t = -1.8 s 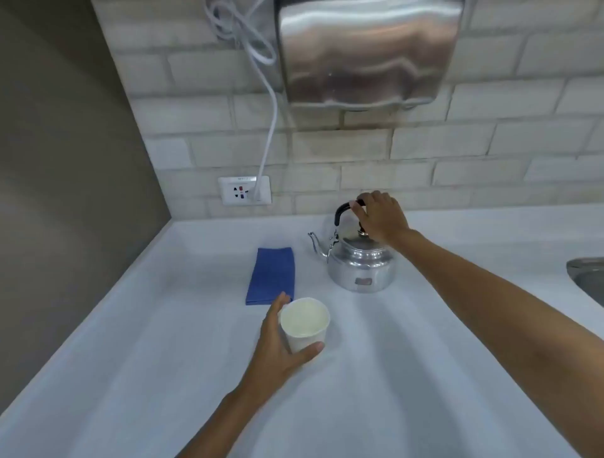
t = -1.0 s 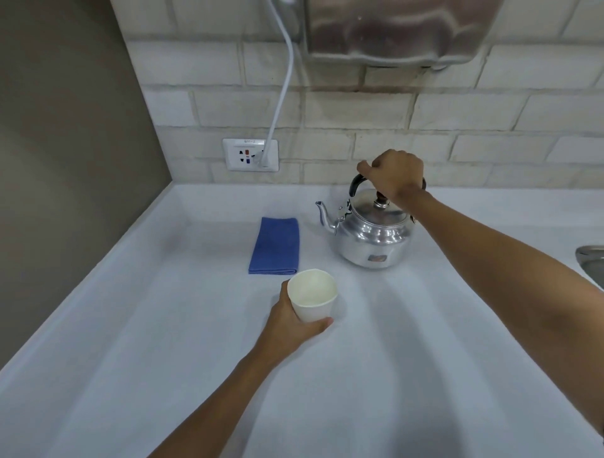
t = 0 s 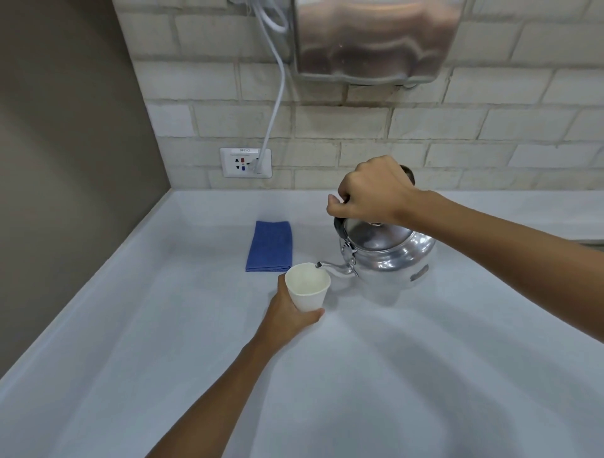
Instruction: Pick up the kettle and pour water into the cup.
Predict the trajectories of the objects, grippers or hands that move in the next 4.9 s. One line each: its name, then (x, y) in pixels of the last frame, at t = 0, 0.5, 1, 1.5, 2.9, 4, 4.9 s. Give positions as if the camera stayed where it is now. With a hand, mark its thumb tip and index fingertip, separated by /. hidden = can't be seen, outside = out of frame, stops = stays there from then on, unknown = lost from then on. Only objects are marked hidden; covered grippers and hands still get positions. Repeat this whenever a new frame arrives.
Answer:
silver kettle with black handle: (389, 251) (383, 247) (389, 246) (392, 246) (401, 241) (403, 241) (397, 240)
right hand: (336, 195)/(369, 196) (323, 195)/(356, 195) (325, 194)/(358, 194) (325, 193)/(359, 192) (329, 189)/(364, 187) stops

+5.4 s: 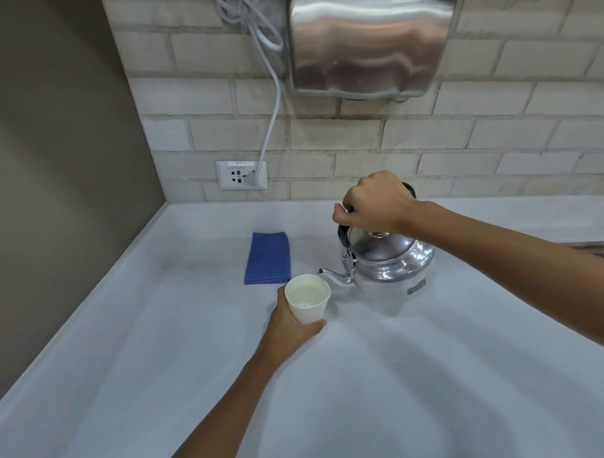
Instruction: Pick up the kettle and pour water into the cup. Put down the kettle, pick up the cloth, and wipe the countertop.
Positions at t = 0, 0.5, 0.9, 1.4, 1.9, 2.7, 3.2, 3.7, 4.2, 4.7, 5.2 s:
silver kettle with black handle: (388, 264) (365, 251) (357, 248) stops
folded blue cloth: (268, 258) (268, 258) (268, 258) (268, 258) (272, 256) (280, 286) (251, 321) (247, 345) (248, 379) (267, 400) (276, 413)
left hand: (328, 322)/(297, 284) (328, 322)/(297, 284) (327, 321)/(297, 284) (307, 340)/(292, 290) (266, 261)/(259, 247) (291, 295)/(296, 267) (269, 311)/(265, 286) (267, 331)/(259, 303) (273, 363)/(259, 336) (293, 387)/(280, 371) (299, 389)/(285, 392)
right hand: (341, 203)/(371, 208) (358, 187)/(375, 198) (348, 189)/(362, 198) (344, 201)/(349, 192) (347, 306)/(356, 281) stops

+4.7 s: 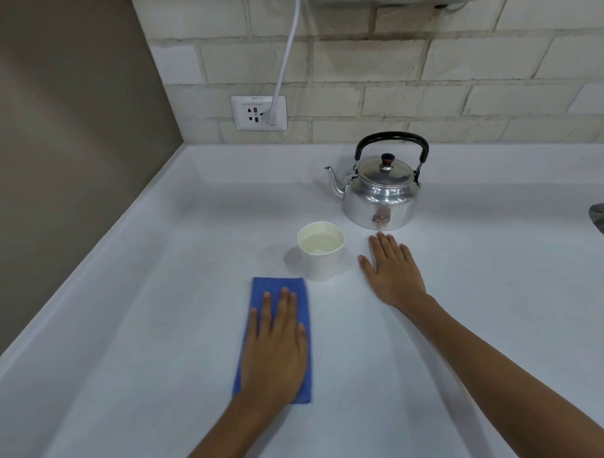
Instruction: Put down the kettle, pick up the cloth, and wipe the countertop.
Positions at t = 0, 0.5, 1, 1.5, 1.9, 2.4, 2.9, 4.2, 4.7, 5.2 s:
folded blue cloth: (276, 337) (282, 349) (327, 349) (340, 354) (401, 302) (373, 276) (375, 273) (334, 340) (340, 342) (274, 339)
left hand: (300, 329)/(290, 313) (305, 330)/(293, 332) (278, 283)/(265, 252) (269, 278)/(255, 252) (269, 279)/(255, 252) (270, 277)/(255, 251) (270, 277)/(256, 251) (271, 277)/(257, 252) (366, 332)/(356, 299) (293, 333)/(288, 308)
right hand: (363, 257)/(375, 235) (362, 257)/(374, 234) (367, 269)/(370, 252) (317, 341)/(331, 320) (381, 284)/(397, 256) (352, 264)/(345, 237) (356, 265)/(346, 239) (307, 325)/(321, 286) (381, 265)/(392, 243) (381, 267)/(393, 245)

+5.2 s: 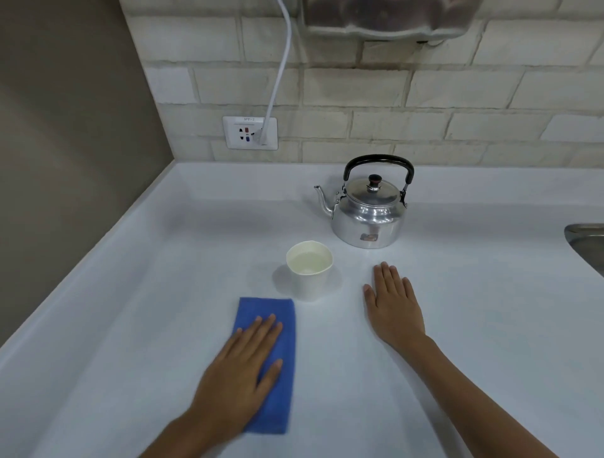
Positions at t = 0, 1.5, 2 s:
folded blue cloth: (261, 362) (263, 241) (275, 225)
left hand: (281, 356)/(277, 329) (277, 238)/(275, 219) (289, 225)/(288, 208)

